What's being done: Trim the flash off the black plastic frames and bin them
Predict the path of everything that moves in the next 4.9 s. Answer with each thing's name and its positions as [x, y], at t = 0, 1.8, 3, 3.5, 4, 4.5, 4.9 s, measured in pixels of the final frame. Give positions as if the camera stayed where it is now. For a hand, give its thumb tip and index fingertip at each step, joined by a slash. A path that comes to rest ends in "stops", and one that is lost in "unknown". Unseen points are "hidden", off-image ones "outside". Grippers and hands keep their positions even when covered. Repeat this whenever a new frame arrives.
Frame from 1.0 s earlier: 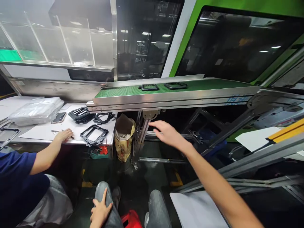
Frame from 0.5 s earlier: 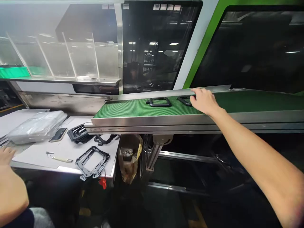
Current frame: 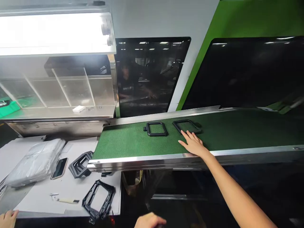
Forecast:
black plastic frame: [156, 129] [71, 169] hidden hidden hidden [99, 188] [99, 188]
black plastic frame: [187, 127] hidden [185, 203] outside outside outside outside
left hand: [118, 202]/[118, 183] [81, 171]/[78, 171] [186, 208]/[178, 201] unknown

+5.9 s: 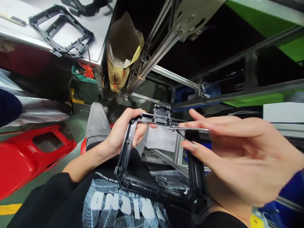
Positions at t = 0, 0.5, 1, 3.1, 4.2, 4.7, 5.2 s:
black plastic frame: [161, 161] [160, 167] [156, 171] [157, 175] [155, 170] stops
small metal nippers: [188, 133] [183, 136] [185, 144] [196, 153] [199, 158] [200, 161] [200, 161]
left hand: [144, 108]/[155, 127] [143, 109]/[156, 132] [143, 114]/[147, 139] [148, 118]/[155, 142] [151, 128]/[144, 151] [159, 127]/[146, 153] [162, 128]/[148, 153]
right hand: [178, 140]/[211, 130] [177, 142]/[202, 138] [177, 147]/[204, 149] [188, 157]/[206, 159] [193, 163]/[207, 161] [197, 166]/[200, 169] [197, 168]/[200, 171]

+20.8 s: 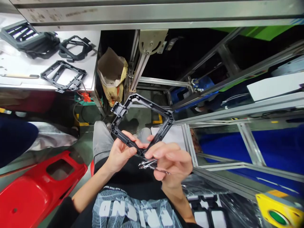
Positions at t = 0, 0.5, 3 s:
black plastic frame: [142, 125] [144, 140] [155, 142]
small metal nippers: [153, 166] [167, 164] [183, 164]
left hand: [137, 149]/[134, 142] [147, 144]/[148, 130] [144, 126]/[145, 128]
right hand: [157, 174]/[170, 156] [170, 170]/[183, 155] [193, 165]/[204, 154]

